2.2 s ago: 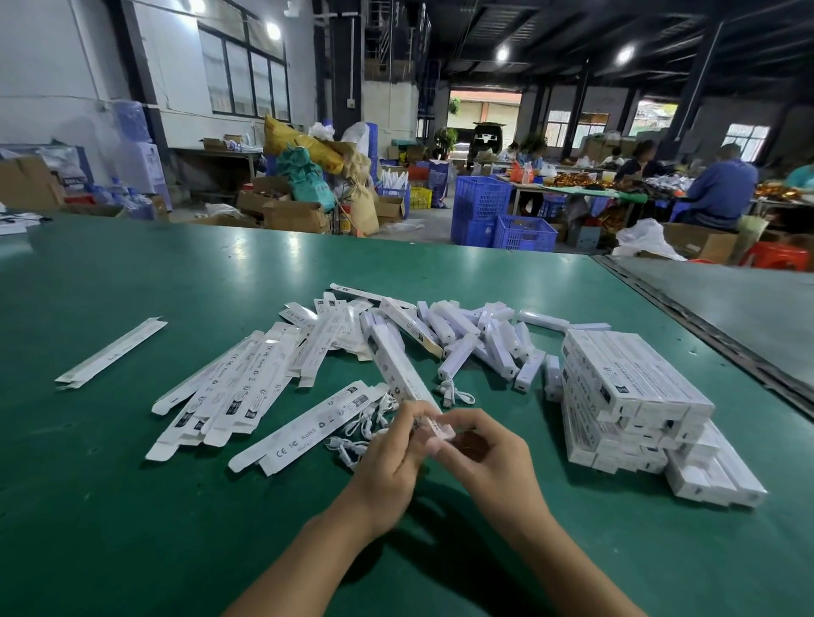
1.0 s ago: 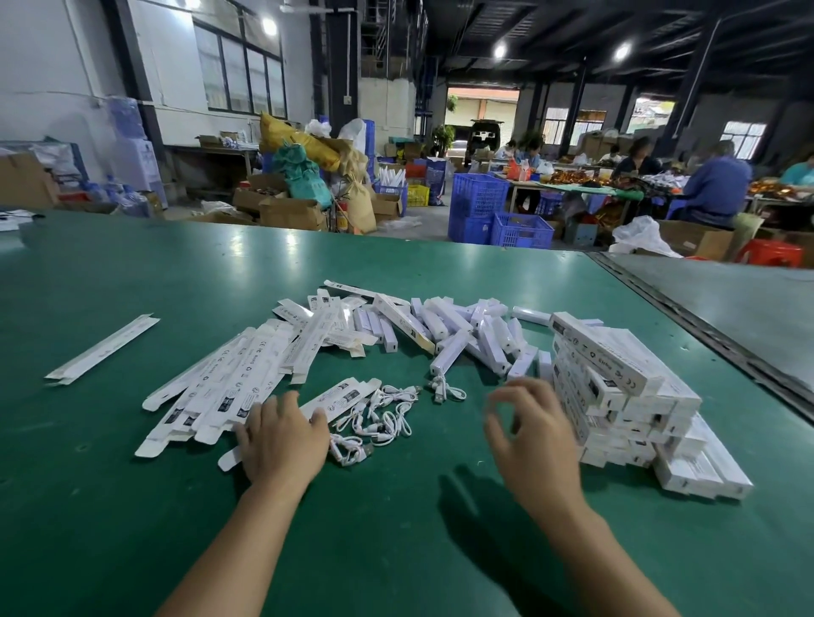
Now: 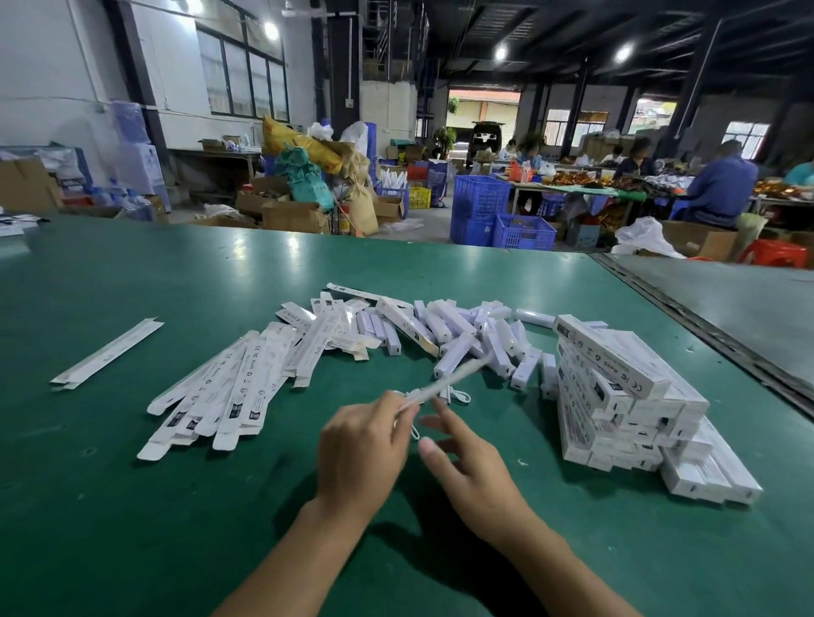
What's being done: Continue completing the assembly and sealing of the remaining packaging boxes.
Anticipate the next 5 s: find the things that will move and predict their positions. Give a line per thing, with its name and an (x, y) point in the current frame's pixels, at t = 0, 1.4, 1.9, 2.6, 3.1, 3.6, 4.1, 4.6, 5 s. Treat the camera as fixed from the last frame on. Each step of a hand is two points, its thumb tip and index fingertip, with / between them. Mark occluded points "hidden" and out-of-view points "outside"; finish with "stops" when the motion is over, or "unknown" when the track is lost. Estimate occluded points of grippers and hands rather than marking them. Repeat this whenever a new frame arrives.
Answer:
long white printed box: (430, 391) (416, 391) (407, 390) (415, 402) (408, 395) (412, 385) (411, 382) (437, 409) (418, 394)
left hand: (407, 404)/(401, 406) (418, 404)/(410, 379) (420, 408)/(411, 376) (439, 432)/(436, 391) (422, 419)/(426, 394) (429, 421)/(437, 399) (431, 420)/(439, 399) (420, 408)/(434, 403) (407, 418)/(426, 406)
right hand: (416, 444)/(420, 400) (452, 425)/(453, 389) (425, 452)/(430, 405) (435, 437)/(446, 435) (430, 459)/(430, 425) (442, 435)/(448, 414) (445, 433)/(444, 428) (462, 446)/(454, 393) (449, 444)/(443, 416)

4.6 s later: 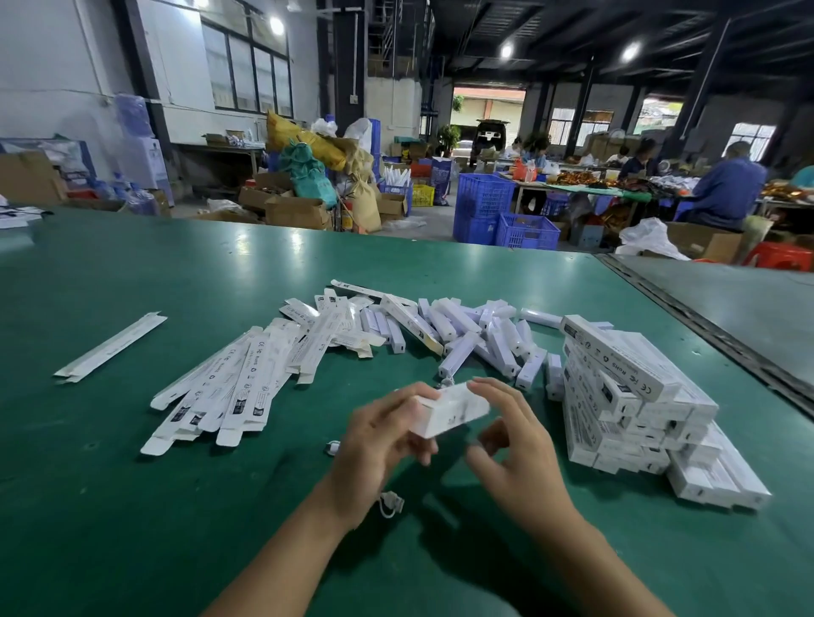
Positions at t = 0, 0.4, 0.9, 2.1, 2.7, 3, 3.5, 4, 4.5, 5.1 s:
long white printed box: (448, 408) (429, 393) (366, 387) (333, 390) (345, 387) (346, 386) (329, 385) (330, 387) (326, 386) (355, 385)
white light bar: hidden (500, 345) (500, 345) (453, 406) (430, 406) hidden hidden hidden hidden hidden
coiled white USB cable: (389, 504) (389, 504) (389, 504) (389, 504) (389, 504) (389, 504) (363, 506) (393, 510) (417, 459) (430, 425)
left hand: (429, 407)/(443, 403) (417, 417)/(434, 405) (386, 381)/(390, 392) (342, 374)/(355, 378) (368, 377)/(374, 378) (363, 376)/(369, 377) (350, 374)/(350, 381) (350, 377)/(349, 380) (351, 376)/(349, 379) (383, 386)/(380, 384)
right hand: (470, 446)/(462, 393) (456, 443)/(450, 416) (491, 384)/(506, 361) (481, 401)/(500, 409) (459, 405)/(462, 413) (431, 418)/(411, 431) (365, 497)/(350, 483) (358, 513)/(368, 487) (415, 459)/(412, 442) (443, 426)/(450, 402)

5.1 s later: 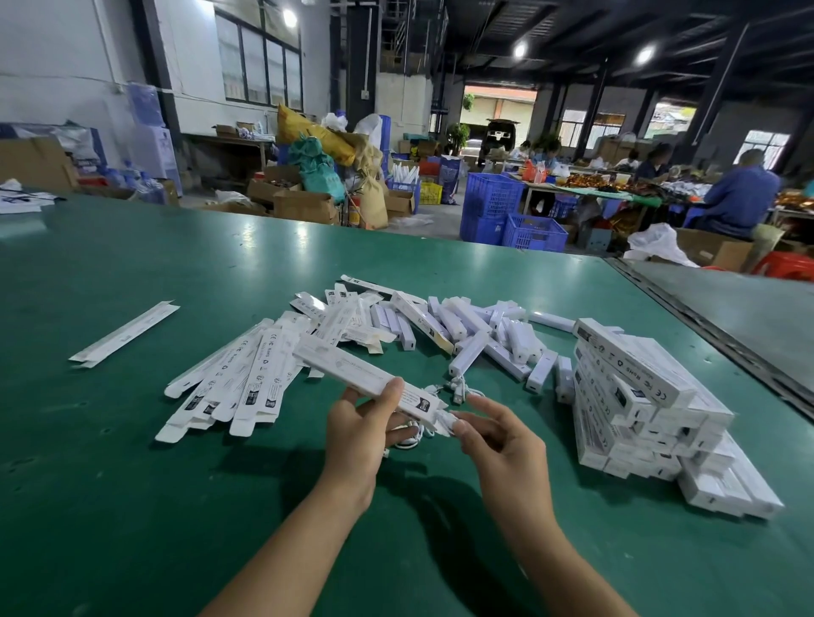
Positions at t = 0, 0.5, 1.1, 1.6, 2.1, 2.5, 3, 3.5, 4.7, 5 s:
long white printed box: (369, 379) (378, 380) (385, 385) (406, 396) (438, 400) (428, 396) (427, 400) (434, 402) (523, 347) (614, 356)
left hand: (397, 381)/(393, 379) (402, 382)/(402, 381) (408, 387)/(412, 391) (425, 397)/(434, 407) (473, 442)/(450, 378) (454, 430)/(439, 378) (443, 423)/(436, 395) (441, 410)/(444, 390) (454, 424)/(454, 382) (432, 413)/(434, 391)
right hand: (456, 424)/(463, 400) (455, 424)/(469, 396) (450, 430)/(470, 403) (448, 443)/(454, 432) (462, 432)/(480, 438) (457, 432)/(456, 423) (450, 437)/(449, 420) (459, 430)/(457, 418) (544, 395)/(554, 387) (628, 388)/(635, 386)

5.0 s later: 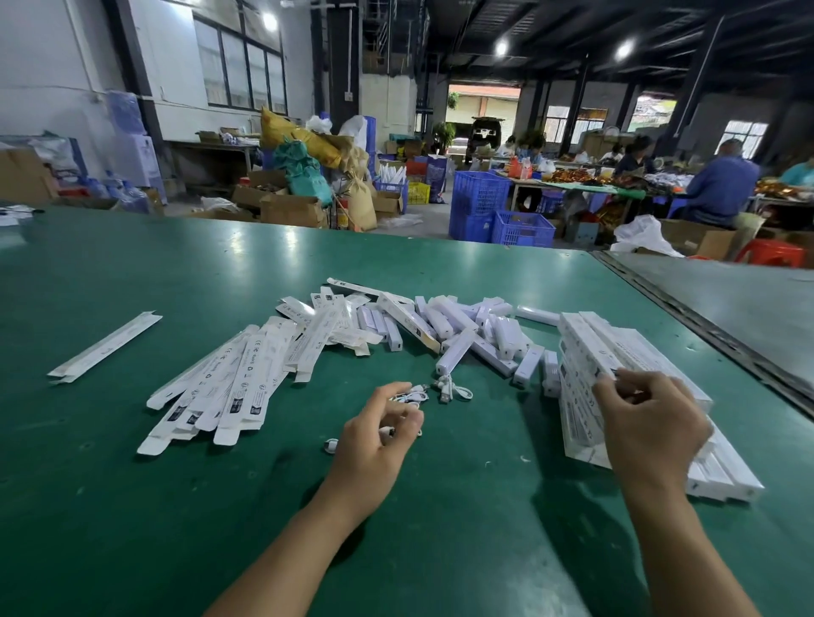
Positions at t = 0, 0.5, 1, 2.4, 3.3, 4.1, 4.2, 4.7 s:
long white printed box: (591, 349) (610, 349) stops
long white printed box: (240, 388) (240, 381) (254, 374) (471, 416) (426, 372) (411, 376) (412, 381) (408, 391)
left hand: (416, 413)/(417, 391) (309, 408)/(271, 392) (300, 410)/(283, 403) (442, 453)/(427, 421) (423, 415)/(409, 356) (442, 444)/(439, 393) (444, 447)/(439, 405) (430, 422)/(425, 408)
right hand: (608, 379)/(615, 377) (625, 378)/(638, 372) (566, 389)/(572, 381) (517, 389)/(500, 380) (435, 449)/(430, 410) (447, 432)/(448, 395) (445, 436)/(442, 403) (454, 463)/(428, 433)

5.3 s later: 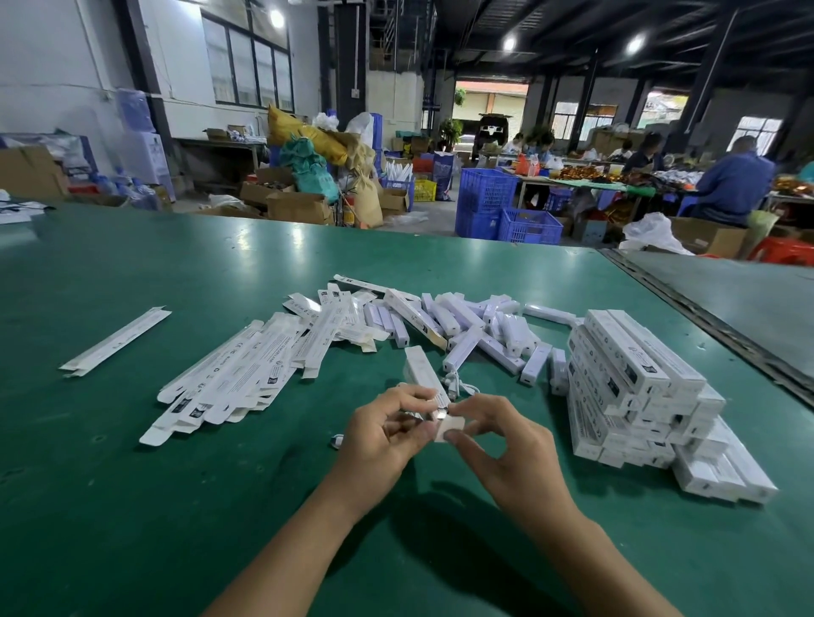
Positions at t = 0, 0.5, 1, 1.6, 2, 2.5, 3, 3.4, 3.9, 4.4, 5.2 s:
long white printed box: (426, 383) (418, 382) (435, 384) (425, 391) (377, 377) (349, 375) (325, 374) (330, 373) (352, 374) (381, 385) (313, 374)
white light bar: (463, 349) (463, 349) (463, 349) (463, 349) (463, 349) (460, 339) (462, 380) (441, 408) (447, 403) hidden hidden
left hand: (435, 427)/(439, 413) (432, 423)/(435, 402) (449, 427)/(449, 416) (441, 420)/(441, 392) (387, 379)/(382, 373) (352, 368)/(350, 369) (331, 366)/(330, 366) (336, 366)/(336, 371) (368, 376)/(360, 381) (398, 387)/(386, 385) (323, 365)/(316, 366)
right hand: (446, 436)/(456, 408) (455, 429)/(448, 411) (447, 430)/(451, 420) (443, 437)/(448, 387) (438, 367)/(453, 342) (463, 357)/(468, 360) (487, 405)/(485, 397) (466, 430)/(461, 421) (459, 412)/(474, 398) (454, 393)/(444, 370) (414, 457)/(422, 449)

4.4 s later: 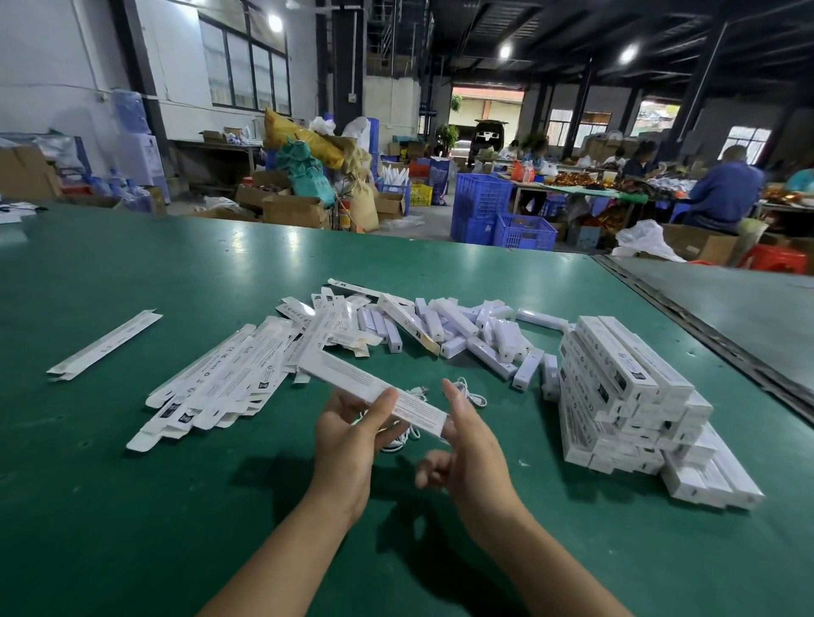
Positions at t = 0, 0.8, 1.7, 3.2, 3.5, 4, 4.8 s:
long white printed box: (373, 391) (304, 380) (319, 381) (366, 392) (357, 390) (376, 391) (398, 398)
coiled white USB cable: (398, 440) (401, 449) (419, 451) (433, 436) (429, 430) hidden hidden
left hand: (389, 393)/(378, 390) (314, 370)/(307, 371) (332, 373)/(324, 374) (378, 392)/(370, 394) (368, 389)/(361, 389) (381, 389)/(350, 366) (407, 412)/(412, 386)
right hand: (444, 399)/(435, 376) (405, 463)/(413, 455) (407, 454)/(421, 465) (433, 428)/(437, 431) (431, 436)/(438, 407) (428, 431)/(435, 437) (410, 456)/(421, 424)

